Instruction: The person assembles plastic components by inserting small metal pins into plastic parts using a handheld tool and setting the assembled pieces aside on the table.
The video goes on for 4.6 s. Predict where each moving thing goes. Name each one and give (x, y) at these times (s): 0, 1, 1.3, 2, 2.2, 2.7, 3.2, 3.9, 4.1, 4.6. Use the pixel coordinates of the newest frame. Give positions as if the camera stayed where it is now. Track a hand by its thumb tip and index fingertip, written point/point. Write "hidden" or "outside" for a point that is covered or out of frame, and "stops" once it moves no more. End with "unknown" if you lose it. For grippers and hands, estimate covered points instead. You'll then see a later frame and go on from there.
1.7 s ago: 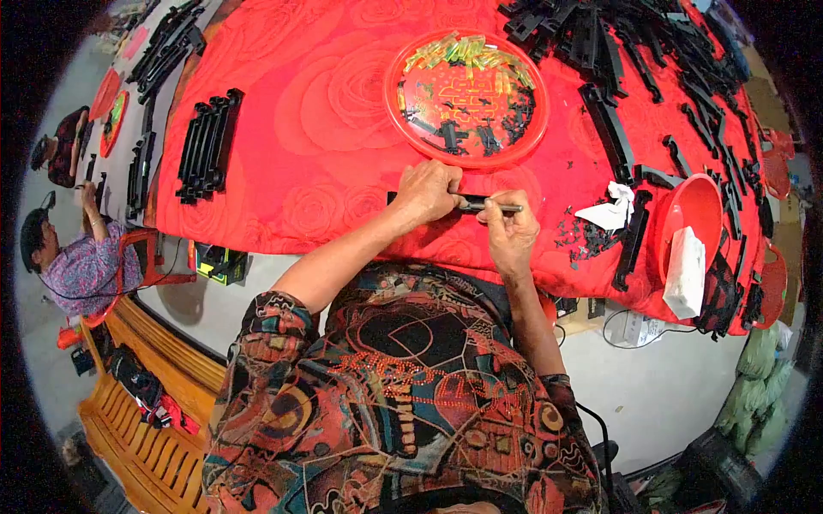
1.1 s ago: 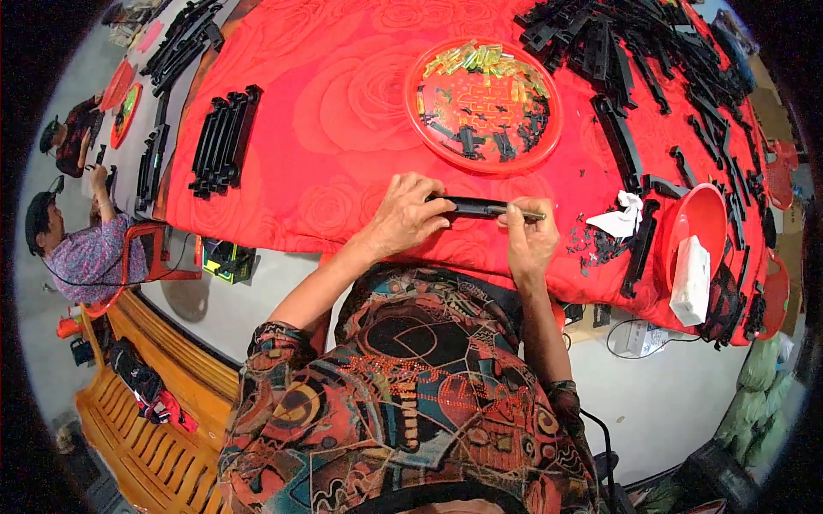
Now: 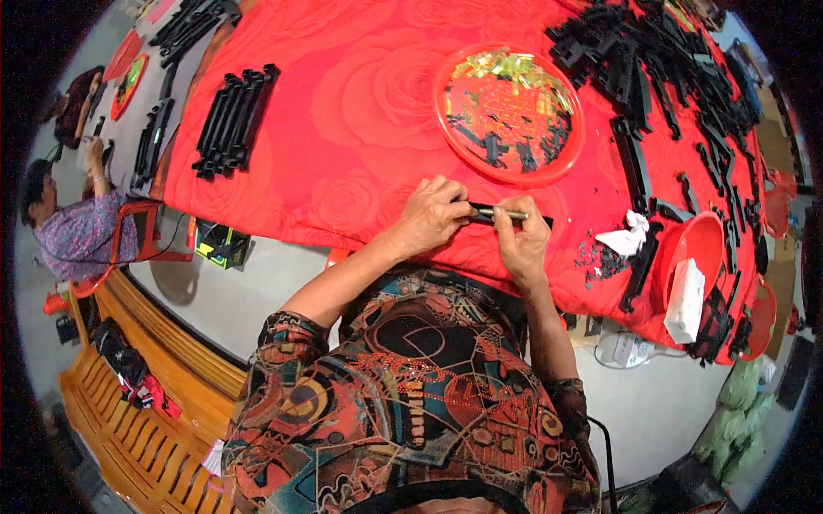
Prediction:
thin metal hand tool: (505, 213) (545, 237) (560, 237) (537, 224) (538, 225) (534, 221) (532, 225) (528, 220) stops
left hand: (466, 221)/(468, 215) (478, 223)/(489, 214) (484, 221)/(494, 208) (486, 224)/(494, 213) (485, 224)/(494, 214) (482, 225)/(492, 215) stops
right hand: (499, 210)/(505, 209) (533, 227)/(538, 226) (549, 227)/(557, 227) (532, 217)/(538, 220) (532, 216)/(539, 219) (526, 214)/(532, 218) (526, 218)/(533, 221) (518, 216)/(527, 217) stops

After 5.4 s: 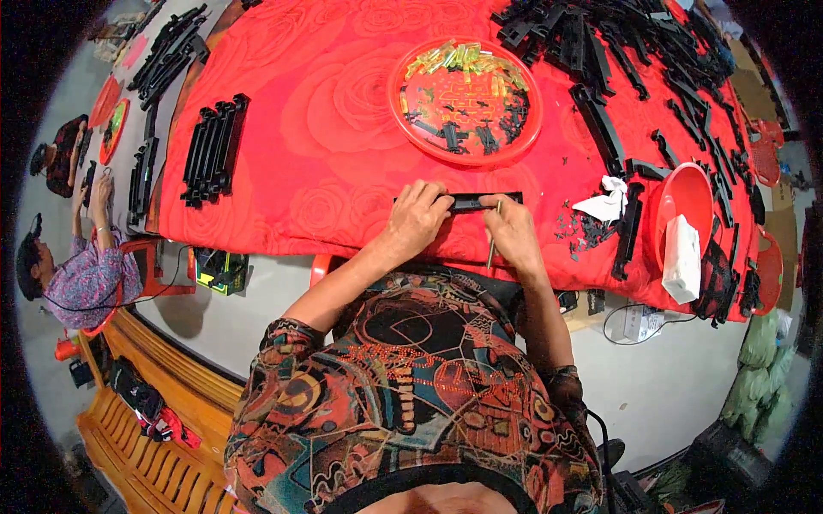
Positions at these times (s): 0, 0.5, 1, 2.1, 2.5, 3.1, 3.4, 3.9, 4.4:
thin metal hand tool: (494, 236) (497, 236) (521, 202) (492, 209) (487, 212) (488, 208) (512, 211) (502, 214) (506, 217)
right hand: (489, 210)/(482, 204) (488, 215)/(478, 204) (524, 194)/(520, 191) (486, 213)/(493, 207) (479, 217)/(485, 208) (479, 212)/(490, 208) (501, 213)/(508, 211) stops

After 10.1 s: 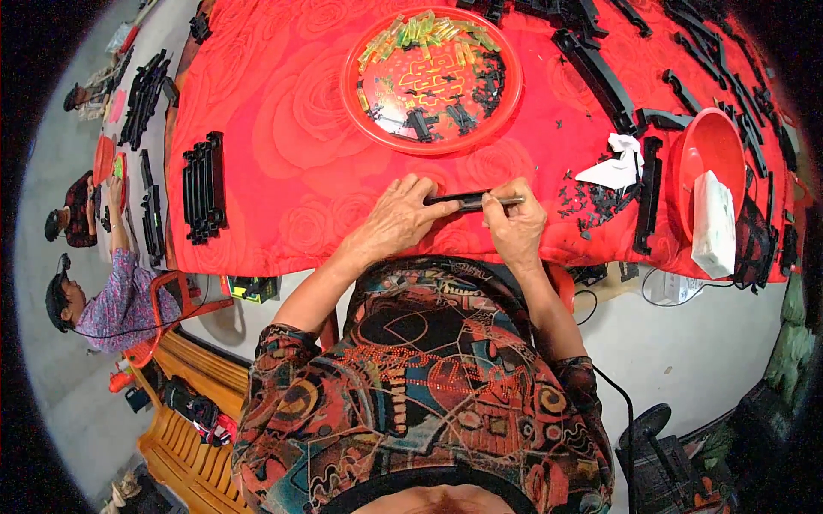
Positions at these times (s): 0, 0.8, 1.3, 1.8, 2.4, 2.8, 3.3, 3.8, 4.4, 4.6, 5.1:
thin metal hand tool: (499, 202) (491, 195) (529, 212) (510, 230) hidden hidden hidden hidden hidden (544, 168) (490, 53)
long black plastic part: (450, 203) (442, 204) (344, 189) (221, 167) (217, 185) stops
long black plastic part: (604, 77) (604, 77) (604, 77) (604, 77) (600, 69) (599, 67) (601, 77) (469, 129) (438, 188) stops
left hand: (434, 218)/(454, 206) (436, 213)/(439, 205) (344, 208)/(337, 197) (228, 192)/(220, 186) (398, 194)/(392, 181) (401, 194)/(395, 182) (401, 192)/(396, 181) (390, 193)/(384, 181) (421, 199)/(419, 172) (419, 206)/(416, 180) (422, 206)/(413, 177)
right hand: (485, 196)/(495, 200) (482, 189)/(492, 194) (537, 194)/(527, 198) (524, 205)/(511, 212) (615, 88)/(628, 85) (614, 94)/(625, 85) (612, 85)/(627, 86) (514, 147)/(509, 140) (486, 194)/(481, 183) (527, 154)/(526, 145) (483, 60)/(492, 58)

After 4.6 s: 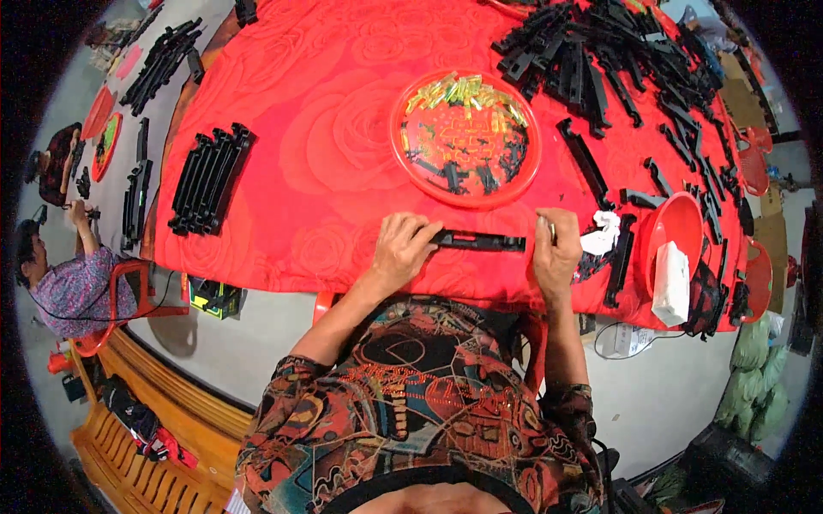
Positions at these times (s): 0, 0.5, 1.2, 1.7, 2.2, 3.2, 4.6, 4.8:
thin metal hand tool: (552, 233) (517, 126) (458, 164) (479, 171) (502, 180) (485, 245) (477, 260) (472, 256)
left hand: (430, 249)/(437, 225) (435, 249)/(435, 221) (436, 249)/(435, 224) (437, 252)/(436, 228) (434, 247)/(433, 220) (442, 249)/(451, 234) (449, 246)/(453, 231) (448, 245)/(451, 232)
right hand: (539, 219)/(540, 212) (510, 131)/(516, 130) (450, 169)/(460, 157) (495, 123)/(505, 121) (493, 182)/(499, 179) (475, 239)/(480, 235) (471, 253)/(478, 231) (472, 256)/(474, 235)

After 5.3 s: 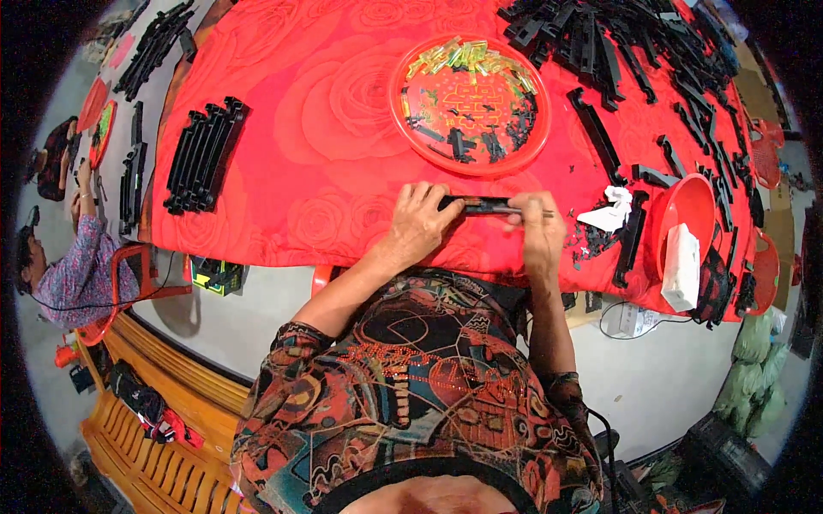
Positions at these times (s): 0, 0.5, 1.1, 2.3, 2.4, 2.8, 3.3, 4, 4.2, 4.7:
thin metal hand tool: (527, 211) (498, 207) (490, 204) (489, 120) (471, 125) (491, 120) (497, 119) (494, 209) (497, 222) (511, 200)
long black plastic part: (471, 204) (470, 207) (468, 206) (460, 204) (459, 204) (461, 205) (466, 204) (466, 204) (466, 204) (453, 203)
left hand: (449, 216)/(456, 204) (449, 215)/(457, 205) (451, 214)/(458, 204) (429, 208)/(429, 199) (430, 208)/(429, 199) (430, 202)/(428, 194) (429, 192)/(430, 183) (453, 209)/(454, 208) (455, 218)/(457, 217) (423, 205)/(421, 194)
right hand: (525, 202)/(517, 204) (490, 206)/(494, 202) (483, 205)/(489, 202) (475, 129)/(487, 128) (466, 133)/(482, 131) (477, 127)/(489, 126) (484, 128)/(493, 124) (475, 213)/(479, 212) (477, 221)/(482, 222) (493, 202)/(501, 210)

